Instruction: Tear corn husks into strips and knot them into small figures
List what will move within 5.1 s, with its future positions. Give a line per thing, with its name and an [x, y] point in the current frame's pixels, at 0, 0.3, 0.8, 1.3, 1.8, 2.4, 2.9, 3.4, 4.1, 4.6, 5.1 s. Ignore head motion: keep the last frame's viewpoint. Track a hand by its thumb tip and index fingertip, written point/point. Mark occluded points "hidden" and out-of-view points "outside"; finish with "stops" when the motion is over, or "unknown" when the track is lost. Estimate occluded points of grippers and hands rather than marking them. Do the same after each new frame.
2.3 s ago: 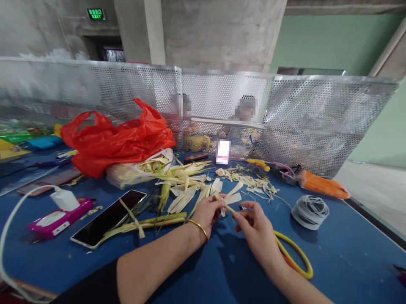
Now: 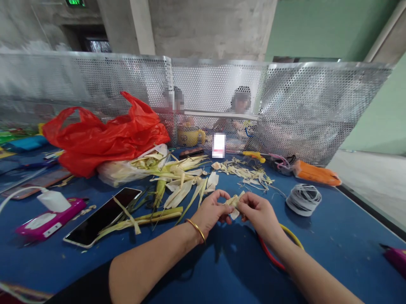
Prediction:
knotted corn husk strips: [234, 203] [234, 205] [234, 206] [234, 206] [235, 208] [236, 216] [240, 225] [239, 222] [231, 204] [231, 200] [229, 201]
left hand: [237, 208]/[229, 200] [239, 210]/[230, 202] [240, 210]/[230, 203] [237, 210]/[231, 203] [237, 214]/[233, 207] [234, 218]/[233, 213] [247, 234]/[242, 237] [249, 223]/[245, 231] [239, 202]/[235, 210] [238, 207]/[235, 208] [237, 198]/[232, 205]
right hand: [235, 203]/[242, 210] [235, 202]/[242, 210] [235, 202]/[239, 209] [234, 202]/[234, 206] [236, 204]/[237, 207] [236, 206]/[241, 216] [238, 194]/[241, 206] [240, 192]/[240, 200] [245, 196]/[241, 197] [226, 218]/[223, 216] [227, 225]/[224, 234]

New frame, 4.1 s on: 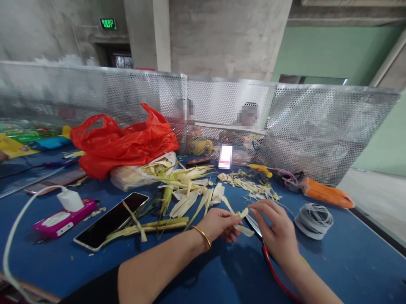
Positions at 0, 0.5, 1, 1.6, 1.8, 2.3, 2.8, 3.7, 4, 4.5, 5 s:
knotted corn husk strips: [238, 219] [238, 215] [236, 215] [235, 216] [233, 211] [235, 216] [242, 230] [246, 244] [240, 229] [235, 210] [235, 209]
left hand: [246, 217]/[242, 225] [246, 222]/[242, 223] [245, 213]/[239, 220] [242, 210]/[238, 216] [236, 200]/[238, 213] [245, 213]/[237, 217] [250, 229]/[249, 239] [255, 240]/[255, 258] [250, 217]/[250, 237] [242, 208]/[243, 211] [244, 214]/[238, 209]
right hand: [253, 211]/[249, 212] [232, 233]/[229, 230] [234, 241]/[230, 250] [229, 253]/[221, 254] [246, 215]/[246, 207] [245, 216]/[253, 230] [246, 210]/[254, 226] [244, 213]/[245, 226] [248, 207]/[250, 216] [262, 207]/[259, 211] [234, 224]/[237, 243]

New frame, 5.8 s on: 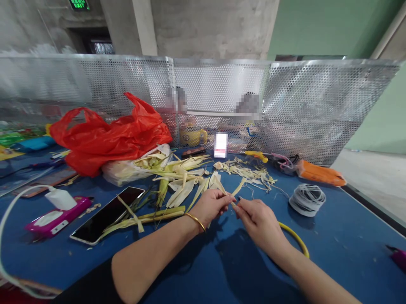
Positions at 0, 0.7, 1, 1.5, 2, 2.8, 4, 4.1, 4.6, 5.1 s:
knotted corn husk strips: [232, 196] [237, 216] [239, 223] [231, 194] [231, 195] [230, 196] [235, 203] [235, 206] [229, 197] [235, 207]
left hand: [239, 196]/[233, 205] [245, 215]/[243, 226] [246, 222]/[239, 239] [228, 186]/[236, 190] [232, 186]/[237, 189] [234, 193]/[235, 196] [237, 200]/[241, 203] [238, 200]/[241, 204] [229, 186]/[234, 195] [240, 203]/[238, 208]
right hand: [234, 206]/[239, 221] [242, 194]/[244, 199] [237, 203]/[238, 214] [239, 199]/[241, 205] [241, 201]/[243, 209] [253, 185]/[244, 200] [238, 204]/[237, 210] [237, 205]/[237, 211] [253, 185]/[245, 190] [245, 196]/[246, 200]

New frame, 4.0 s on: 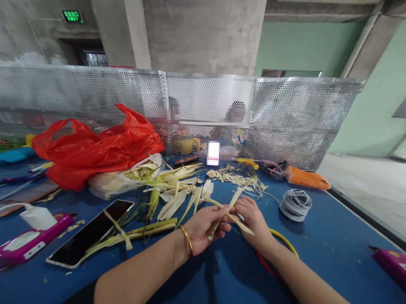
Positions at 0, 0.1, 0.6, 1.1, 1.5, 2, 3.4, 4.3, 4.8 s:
knotted corn husk strips: [227, 212] [227, 215] [221, 206] [226, 216] [232, 233] [222, 210] [229, 210] stops
left hand: [229, 209]/[233, 212] [230, 209]/[233, 213] [220, 196]/[226, 204] [232, 212]/[230, 217] [234, 222]/[234, 240] [225, 205]/[227, 210] [230, 213]/[232, 210] [232, 220]/[238, 218] [235, 217]/[236, 213]
right hand: [229, 213]/[229, 220] [229, 214]/[229, 220] [243, 193]/[236, 199] [235, 204]/[237, 208] [233, 212]/[233, 217] [229, 216]/[227, 220] [231, 210]/[235, 219] [234, 206]/[237, 215] [234, 203]/[235, 211]

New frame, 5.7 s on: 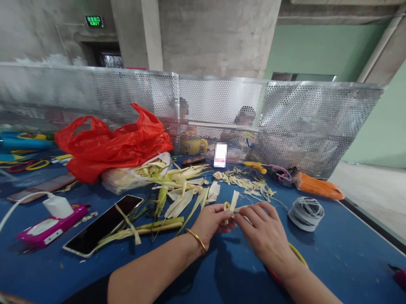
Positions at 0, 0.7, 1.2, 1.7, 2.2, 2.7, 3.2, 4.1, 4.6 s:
knotted corn husk strips: [231, 209] [232, 208] [232, 217] [234, 222] [234, 222] [234, 222] [240, 236] [236, 226] [232, 213]
left hand: [236, 213]/[236, 213] [233, 209]/[231, 207] [237, 217]/[229, 212] [238, 222]/[232, 217] [239, 223]/[233, 216] [238, 226]/[237, 215] [248, 242]/[241, 243] [246, 226]/[241, 235] [240, 215]/[236, 222]
right hand: [240, 219]/[233, 221] [239, 212]/[235, 208] [236, 213]/[236, 220] [235, 218]/[238, 226] [236, 217]/[239, 215] [236, 217]/[238, 212] [238, 214]/[243, 223] [240, 208]/[242, 218] [235, 225]/[230, 225]

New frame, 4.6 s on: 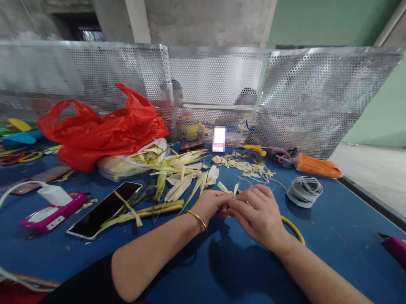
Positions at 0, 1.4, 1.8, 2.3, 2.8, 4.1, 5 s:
knotted corn husk strips: [231, 194] [229, 192] [234, 205] [236, 210] [239, 214] [227, 189] [225, 185]
left hand: [239, 196]/[235, 202] [232, 195]/[233, 194] [243, 200]/[240, 208] [246, 212]/[241, 216] [247, 215]/[237, 226] [225, 181]/[230, 191] [229, 188]/[225, 184]
right hand: [233, 205]/[229, 205] [236, 197]/[247, 209] [235, 191]/[239, 201] [242, 187]/[242, 189] [237, 194]/[241, 203] [244, 190]/[241, 190] [236, 207]/[233, 210]

